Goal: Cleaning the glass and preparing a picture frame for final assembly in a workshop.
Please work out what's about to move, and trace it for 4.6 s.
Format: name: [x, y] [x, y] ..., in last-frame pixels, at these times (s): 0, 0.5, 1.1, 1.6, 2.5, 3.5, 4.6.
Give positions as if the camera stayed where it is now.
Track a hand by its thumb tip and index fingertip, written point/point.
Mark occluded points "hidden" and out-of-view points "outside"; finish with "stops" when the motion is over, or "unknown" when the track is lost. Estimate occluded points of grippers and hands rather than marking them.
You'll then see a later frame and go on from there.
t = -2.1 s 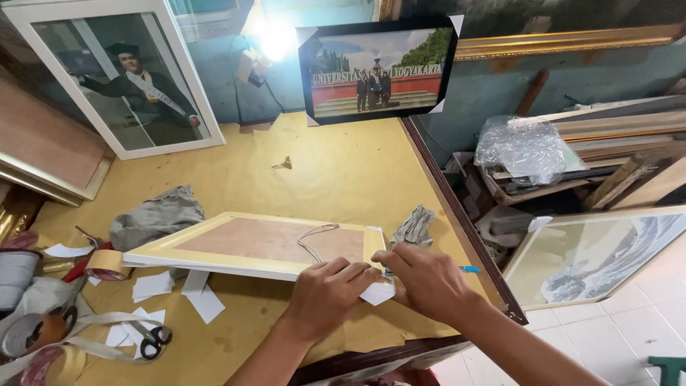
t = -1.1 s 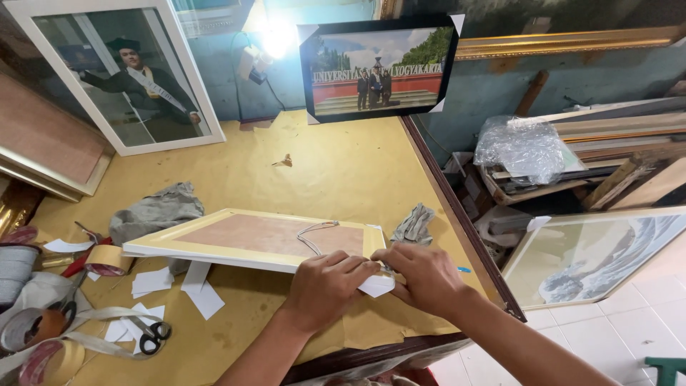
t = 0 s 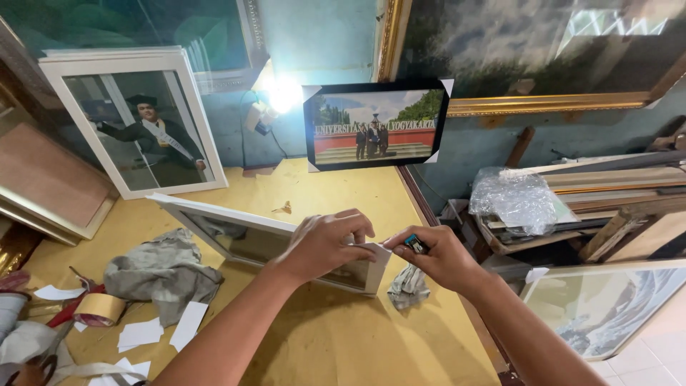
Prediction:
white picture frame with photo: [268, 244] [281, 236] [290, 236] [288, 232] [283, 227] [261, 260] [253, 292]
blue and metal stapler: [414, 244] [409, 215] [412, 214] [401, 218] [402, 218] [393, 258] [385, 310]
white paper corner piece: [378, 252] [380, 232] [379, 214] [381, 212] [382, 215] [373, 282] [364, 331]
left hand: [374, 254]/[363, 245] [375, 240]/[361, 232] [380, 224]/[360, 214] [377, 217]/[360, 203] [376, 210]/[372, 210] [361, 283]/[361, 266] [354, 333]/[348, 317]
right hand: [395, 249]/[387, 246] [391, 230]/[391, 230] [381, 217]/[391, 222] [386, 212]/[381, 201] [379, 224]/[389, 213] [378, 298]/[379, 250] [361, 326]/[351, 308]

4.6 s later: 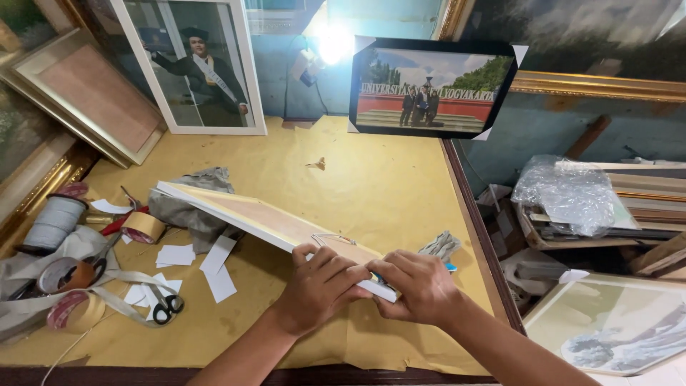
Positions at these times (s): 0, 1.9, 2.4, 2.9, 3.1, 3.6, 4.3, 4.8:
white picture frame with photo: [277, 233] [379, 163] [347, 125] [340, 145] [335, 167] [281, 188] [338, 158] [337, 157]
blue and metal stapler: [405, 276] hidden hidden hidden [260, 250] [260, 257] [366, 240] [447, 207]
white paper corner piece: [381, 291] hidden [420, 193] hidden hidden hidden hidden [386, 226]
white paper corner piece: [218, 254] [218, 254] [218, 254] [218, 254] [218, 254] [213, 277] [348, 241] [419, 193]
left hand: [370, 291]/[367, 274] [336, 111]/[301, 88] [382, 85]/[367, 43] [379, 132]/[371, 95] [375, 149]/[368, 119] [365, 211]/[361, 189] [369, 153]/[370, 104] [402, 143]/[412, 133]

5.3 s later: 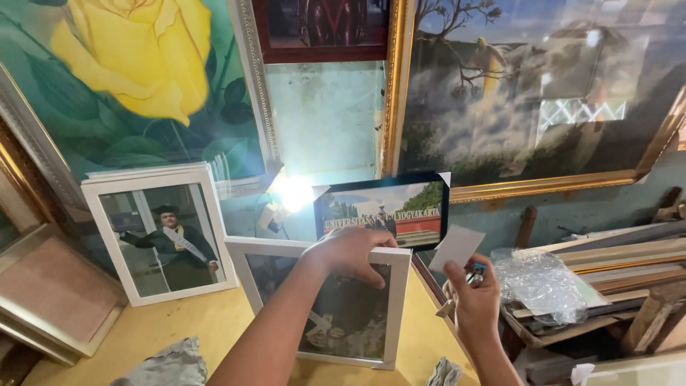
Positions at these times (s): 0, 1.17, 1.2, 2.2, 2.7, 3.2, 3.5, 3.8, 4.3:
white picture frame with photo: [324, 303] [321, 306] [322, 306] [323, 302] [321, 302] [322, 303] [320, 303] [315, 306] [308, 324]
blue and metal stapler: [466, 284] [430, 275] [430, 273] [427, 307] [403, 297] [395, 299] [414, 289] [427, 280] [445, 342]
white paper corner piece: [457, 249] [393, 264] [393, 264] [401, 254] [399, 251] [399, 251] [394, 252] [394, 262] [399, 299]
left hand: [384, 287]/[395, 257] [387, 286]/[395, 255] [390, 285]/[394, 257] [404, 265]/[377, 258] [402, 265]/[380, 256] [402, 265]/[380, 257] [400, 267]/[377, 259] [401, 275]/[400, 253] [404, 303]/[382, 304]
right hand: [444, 268]/[455, 260] [401, 278]/[410, 269] [402, 276]/[411, 266] [414, 293]/[416, 282] [389, 294]/[415, 261] [380, 300]/[409, 263] [399, 282]/[415, 255] [397, 278]/[405, 266] [432, 302]/[421, 293]

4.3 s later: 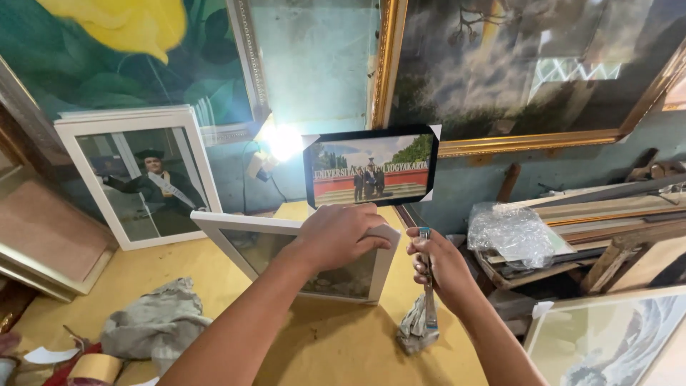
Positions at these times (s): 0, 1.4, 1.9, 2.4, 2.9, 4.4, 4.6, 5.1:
white picture frame with photo: [300, 257] [281, 345] [277, 345] [270, 289] [299, 260] [308, 255] [308, 256] [298, 262]
blue and metal stapler: [428, 277] [432, 367] [426, 370] [413, 308] [416, 232] [403, 216] [398, 232] [393, 236]
white paper corner piece: [388, 236] outside outside [366, 300] [376, 235] [376, 206] [374, 211] [374, 228]
left hand: [393, 238]/[371, 240] [363, 367]/[377, 378] [371, 372]/[370, 382] [367, 314]/[355, 282] [372, 239]/[368, 229] [380, 219]/[354, 207] [380, 222]/[351, 208] [374, 235]/[366, 222]
right hand: [418, 241]/[408, 234] [387, 385]/[388, 355] [385, 385]/[383, 359] [380, 312]/[383, 289] [392, 238]/[388, 236] [384, 212]/[390, 201] [377, 228]/[376, 209] [366, 235]/[375, 227]

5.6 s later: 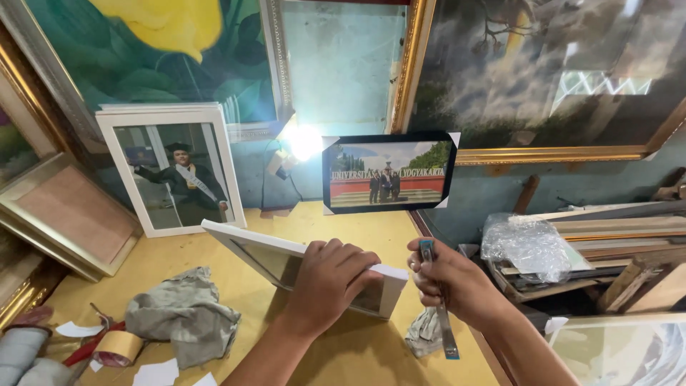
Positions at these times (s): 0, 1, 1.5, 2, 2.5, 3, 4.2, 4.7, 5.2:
white picture frame with photo: [305, 268] [288, 326] [291, 324] [293, 321] [287, 318] [320, 259] [357, 248] [356, 261] [331, 268]
blue and metal stapler: [437, 295] [385, 357] [392, 355] [395, 352] [402, 346] [414, 247] [478, 305] [364, 324] [236, 360]
white paper corner piece: [392, 274] [382, 378] [386, 379] [387, 376] [382, 359] [394, 242] [434, 296] [418, 307] hidden
left hand: [381, 275]/[376, 265] [370, 377]/[362, 365] [371, 377]/[362, 364] [373, 375]/[362, 363] [370, 361]/[349, 349] [262, 255]/[214, 247] [377, 230]/[365, 213] [388, 249]/[366, 219] [362, 246]/[358, 227]
right hand: [419, 268]/[407, 249] [375, 379]/[365, 344] [374, 375]/[368, 349] [375, 372]/[369, 352] [373, 364]/[377, 331] [389, 244]/[392, 237] [467, 298]/[456, 298] [342, 326]/[339, 334] [233, 377]/[232, 375]

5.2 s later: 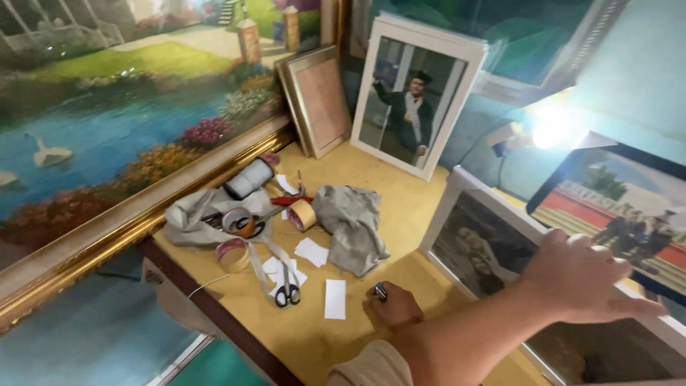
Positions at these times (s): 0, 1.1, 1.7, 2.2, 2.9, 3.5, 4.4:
white picture frame with photo: [547, 295] [566, 297] [575, 305] [602, 315] [575, 306] stops
blue and metal stapler: [381, 292] outside outside outside outside outside outside
white paper corner piece: [334, 299] [531, 363] outside outside outside outside outside
left hand: [640, 312]/[618, 274] [681, 304]/[607, 278] outside outside outside outside outside
right hand: [372, 303]/[370, 299] outside/[560, 372] outside outside outside outside outside

